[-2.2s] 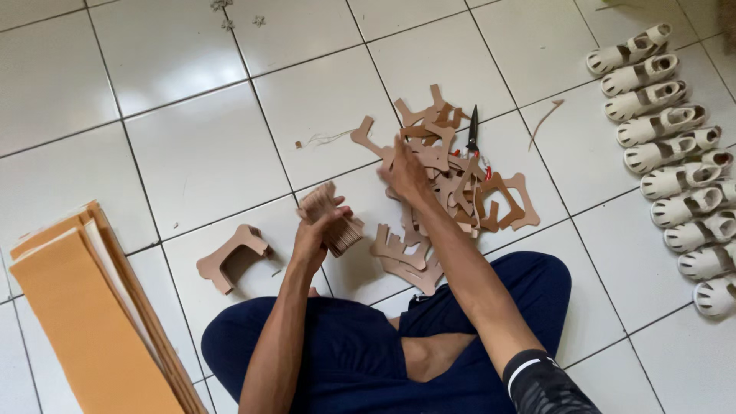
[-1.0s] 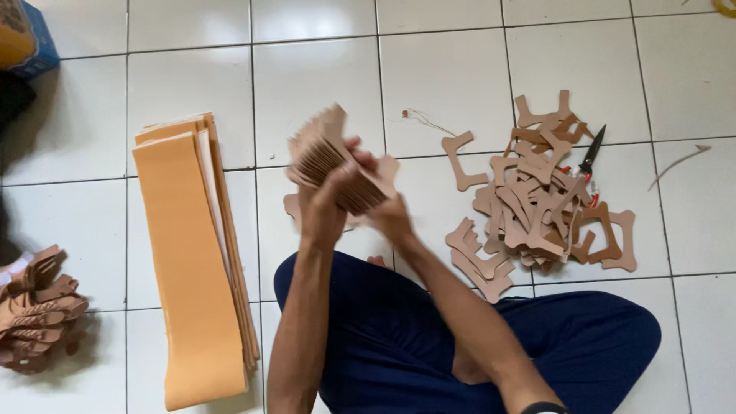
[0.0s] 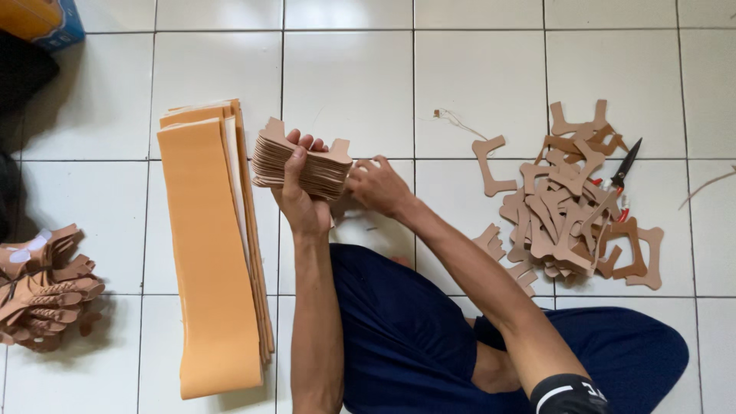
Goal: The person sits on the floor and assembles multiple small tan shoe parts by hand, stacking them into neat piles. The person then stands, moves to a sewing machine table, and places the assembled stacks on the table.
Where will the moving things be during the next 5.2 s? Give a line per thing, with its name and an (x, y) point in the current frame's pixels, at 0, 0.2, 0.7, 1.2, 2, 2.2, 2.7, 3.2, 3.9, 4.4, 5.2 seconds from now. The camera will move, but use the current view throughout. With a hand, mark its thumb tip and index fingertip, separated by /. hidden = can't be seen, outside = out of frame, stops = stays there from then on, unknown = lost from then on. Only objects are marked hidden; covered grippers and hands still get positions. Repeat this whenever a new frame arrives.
thick stack of tan shoe parts: (301, 166) (311, 193) (317, 220) (387, 257) (439, 248) (440, 243) (445, 247) (408, 222) (385, 184) (403, 177) (404, 151)
stack of tan U-shaped shoe parts: (343, 198) (352, 221) (352, 244) (345, 225) (338, 205) stops
brown offcut strips: hidden hidden hidden hidden (589, 195) (585, 198) (578, 205) (456, 167) (419, 128) (426, 99) (521, 56)
tan U-shaped shoe part: (488, 168) (488, 168) (488, 168) (508, 235) hidden hidden hidden hidden hidden hidden hidden
tan U-shaped shoe part: hidden hidden hidden hidden hidden hidden hidden (583, 202) (472, 101) stops
left hand: (301, 150)/(294, 131) (310, 179)/(301, 158) (315, 211)/(306, 190) (392, 257)/(395, 231) (451, 236)/(447, 225) (454, 234)/(450, 226) (460, 235)/(456, 226) (418, 206)/(416, 197) (394, 170)/(394, 163) (415, 159)/(415, 156) (429, 130)/(426, 126)
right hand: (345, 191)/(342, 181) (352, 203)/(354, 200) (338, 237)/(339, 230) (463, 215)/(485, 201) (578, 222)/(588, 205) (576, 226)/(579, 223) (560, 235)/(570, 224) (522, 174)/(519, 171) (423, 153)/(435, 140) (423, 114)/(433, 116) (517, 53)/(507, 51)

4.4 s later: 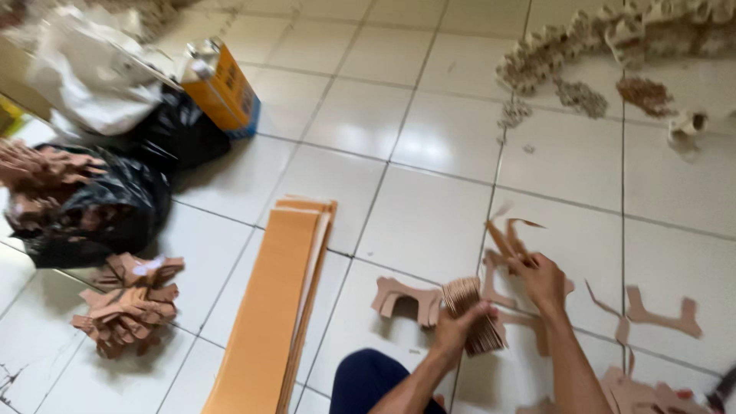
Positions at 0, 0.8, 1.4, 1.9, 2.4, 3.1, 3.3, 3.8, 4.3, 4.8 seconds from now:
thick stack of tan shoe parts: (473, 316) (478, 290) (474, 286) (476, 303) (484, 308) (434, 295) (424, 278) (420, 276) (465, 317) (493, 337)
brown offcut strips: (508, 241) (621, 219) (634, 226) (627, 238) stops
tan U-shaped shoe part: (573, 271) (573, 271) (573, 271) (573, 271) (573, 247) hidden hidden hidden hidden hidden
tan U-shaped shoe part: (493, 279) (493, 279) (493, 279) (493, 279) (493, 279) (493, 279) (493, 279) (514, 280) (532, 324) (508, 327)
tan U-shaped shoe part: (523, 323) (523, 323) (523, 323) (523, 323) (523, 323) (523, 323) (523, 323) (523, 323) (532, 341) (513, 344)
left hand: (489, 301)/(489, 297) (510, 276)/(506, 269) (495, 265)/(497, 263) (492, 285)/(494, 282) (486, 288)/(503, 286) (441, 276)/(456, 270) (424, 257)/(439, 251) (419, 248)/(431, 244) (479, 304)/(494, 296) (514, 336)/(516, 319)
right hand: (503, 254)/(513, 258) (616, 217)/(603, 212) (617, 225)/(611, 236) (531, 271)/(548, 269) (568, 252)/(577, 253) (542, 321)/(563, 318) (520, 291)/(543, 298) (493, 292)/(513, 282) (527, 331)/(528, 328) (504, 349)/(514, 331)

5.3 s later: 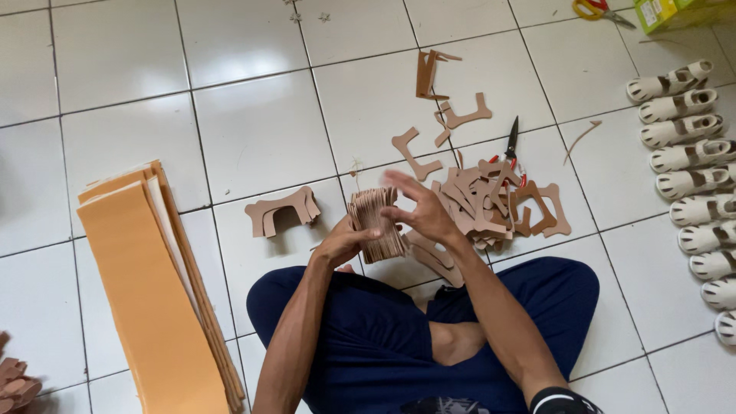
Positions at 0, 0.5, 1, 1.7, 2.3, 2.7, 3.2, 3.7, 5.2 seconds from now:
thick stack of tan shoe parts: (376, 223) (385, 241) (383, 262) (381, 201) (381, 187) (351, 124) (348, 127) (318, 130) (318, 130)
small bunch of tan shoe parts: (431, 258) (431, 258) (431, 258) (431, 258) (431, 258) (431, 258) (431, 258) (431, 258) (387, 207)
left hand: (389, 228)/(397, 200) (400, 245)/(411, 228) (406, 261)/(417, 260) (383, 194)/(380, 187) (369, 178)/(369, 182) (330, 114)/(327, 111) (333, 118)/(328, 110) (388, 198)/(388, 189) (382, 194)/(369, 180)
right hand: (382, 215)/(383, 184) (366, 227)/(363, 208) (400, 263)/(377, 214) (383, 185)/(399, 181) (389, 186)/(392, 171) (339, 117)/(349, 98) (324, 133)/(345, 89) (430, 222)/(444, 202) (377, 230)/(389, 213)

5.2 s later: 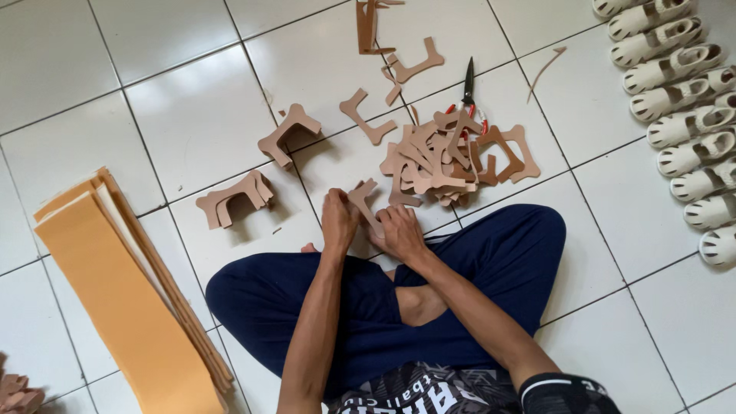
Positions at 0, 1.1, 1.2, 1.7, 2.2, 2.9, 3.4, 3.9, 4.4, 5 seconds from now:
stack of tan U-shaped shoe parts: (233, 195) (233, 195) (233, 195) (196, 183) (201, 181) (220, 190) (230, 195) stops
small bunch of tan shoe parts: (368, 209) (350, 212) (339, 203) (205, 170) hidden hidden hidden hidden hidden hidden
thin stack of tan shoe parts: hidden hidden hidden hidden hidden hidden hidden (405, 163) (353, 185) (337, 191)
left hand: (362, 194)/(346, 180) (360, 206)/(357, 195) (340, 198)/(336, 191) (201, 178)/(191, 160) (204, 185)/(181, 171) (204, 179)/(206, 181) (222, 219)/(189, 175) (418, 149)/(416, 165) (356, 175)/(352, 171) (324, 170)/(335, 173)
right hand: (362, 234)/(372, 213) (330, 186)/(337, 179) (312, 189)/(321, 178) (179, 169)/(196, 140) (190, 168)/(185, 153) (209, 172)/(209, 168) (341, 165)/(355, 147) (421, 158)/(436, 140) (418, 169)/(419, 153) (361, 207)/(373, 185)

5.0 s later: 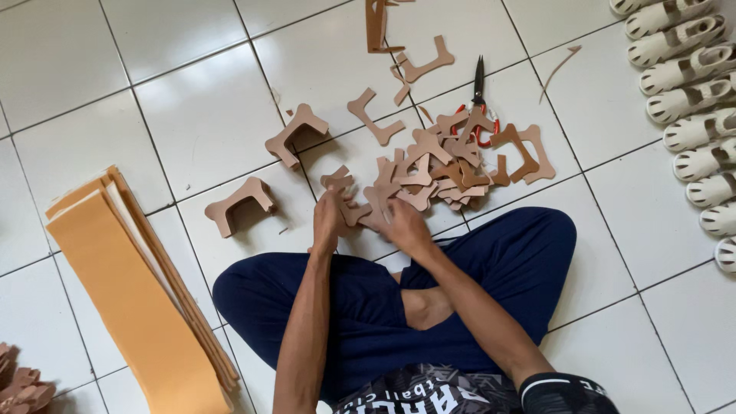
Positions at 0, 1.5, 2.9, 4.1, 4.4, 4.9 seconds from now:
thin stack of tan shoe parts: (348, 199) (340, 206) (371, 209) (363, 227) (357, 221) (295, 186)
left hand: (335, 178)/(347, 180) (316, 187)/(310, 198) (360, 203)/(354, 187) (379, 226)/(366, 188) (378, 231)/(354, 169) (289, 201)/(279, 186)
right hand: (373, 217)/(386, 194) (381, 172)/(382, 181) (422, 177)/(417, 186) (347, 212)/(351, 189) (345, 205)/(343, 194) (294, 184)/(294, 176)

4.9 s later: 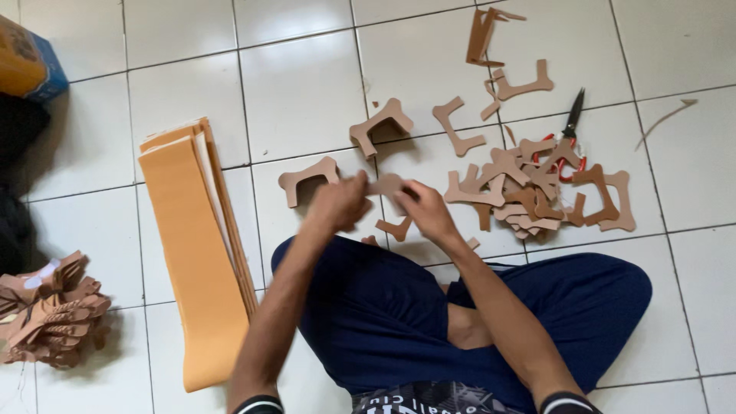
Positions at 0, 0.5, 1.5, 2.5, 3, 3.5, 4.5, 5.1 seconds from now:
thin stack of tan shoe parts: (381, 187) (301, 164) hidden hidden hidden hidden hidden hidden
few tan U-shaped shoe parts: hidden hidden (414, 203) (430, 207) (412, 206) (411, 201) (407, 182) (446, 205)
left hand: (370, 199)/(363, 183) (307, 176)/(296, 170) (422, 213)/(409, 196) (426, 200)/(418, 195) (417, 197)/(419, 197) (412, 186)/(418, 190) (399, 163)/(412, 168) (442, 212)/(434, 198)
right hand: (386, 186)/(385, 178) (288, 164)/(283, 138) (475, 203)/(475, 183) (437, 235)/(449, 216) (456, 224)/(474, 218) (436, 228)/(446, 210) (439, 135)/(455, 119) (449, 206)/(452, 183)

